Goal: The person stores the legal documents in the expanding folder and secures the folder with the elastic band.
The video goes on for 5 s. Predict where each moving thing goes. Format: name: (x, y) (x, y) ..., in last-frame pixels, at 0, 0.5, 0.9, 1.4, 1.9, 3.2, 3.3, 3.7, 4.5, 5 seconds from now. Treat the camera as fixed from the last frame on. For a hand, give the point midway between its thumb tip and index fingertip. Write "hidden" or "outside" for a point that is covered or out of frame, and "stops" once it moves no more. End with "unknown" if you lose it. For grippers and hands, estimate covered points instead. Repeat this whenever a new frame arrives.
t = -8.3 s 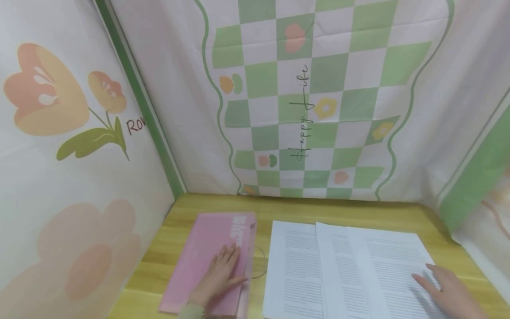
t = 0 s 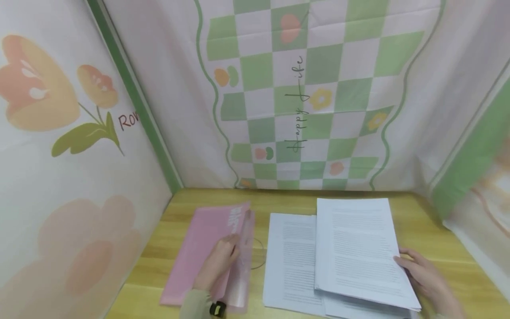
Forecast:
stack of printed white documents: (359, 248) (346, 245) (338, 243) (326, 241) (316, 239) (293, 240) (291, 240) (283, 239) (272, 243) (267, 245)
left hand: (248, 247) (246, 248) (246, 248) (247, 245) (247, 243) (246, 238) (246, 238) (246, 237) (248, 240) (245, 237)
right hand: (401, 254) (391, 250) (382, 247) (369, 244) (358, 241) (333, 240) (331, 240) (323, 239) (310, 241) (306, 242)

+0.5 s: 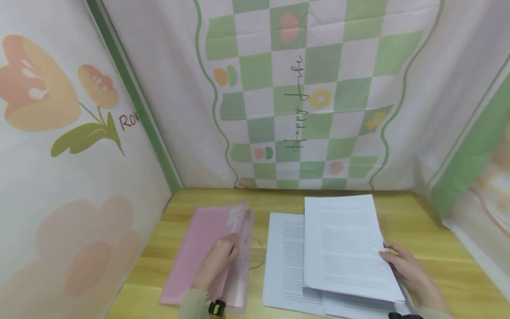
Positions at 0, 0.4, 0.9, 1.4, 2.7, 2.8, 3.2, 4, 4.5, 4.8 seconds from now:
stack of printed white documents: (346, 245) (338, 242) (326, 240) (315, 239) (292, 240) (291, 240) (283, 239) (272, 243) (267, 244) (266, 246)
left hand: (246, 248) (246, 248) (247, 245) (247, 243) (246, 238) (246, 238) (246, 237) (247, 240) (245, 237) (245, 237)
right hand: (391, 249) (381, 246) (369, 243) (357, 240) (333, 239) (331, 239) (323, 238) (310, 240) (305, 242) (306, 244)

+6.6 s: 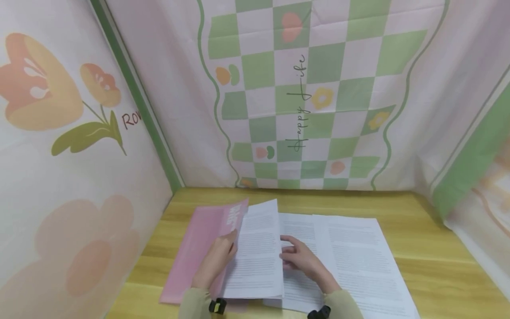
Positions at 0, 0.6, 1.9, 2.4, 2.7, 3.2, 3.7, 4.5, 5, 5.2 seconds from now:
stack of printed white documents: (250, 249) (242, 248) (228, 249) (222, 249) (219, 249) (216, 250) stops
right hand: (291, 246) (281, 245) (262, 244) (256, 245) (252, 245) (248, 245) (243, 246) (252, 248) (269, 248) (278, 247)

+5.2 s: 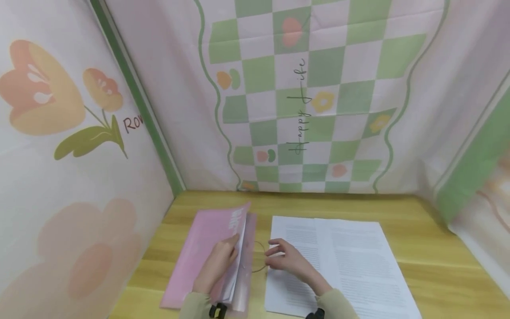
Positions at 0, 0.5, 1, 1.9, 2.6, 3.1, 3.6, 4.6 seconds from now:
right hand: (279, 250) (298, 246) (320, 241) (358, 243) (383, 251) (393, 252) (401, 254) (409, 260)

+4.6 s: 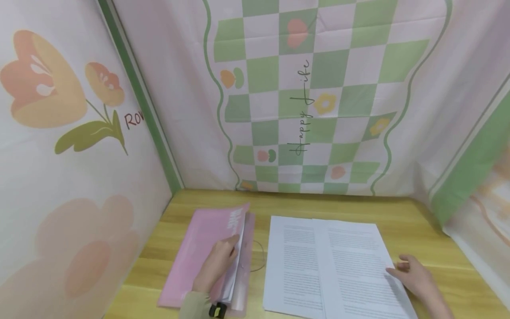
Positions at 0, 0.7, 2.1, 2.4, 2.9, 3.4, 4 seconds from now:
right hand: (405, 261) (401, 266) (396, 273) (397, 271) (400, 269) unknown

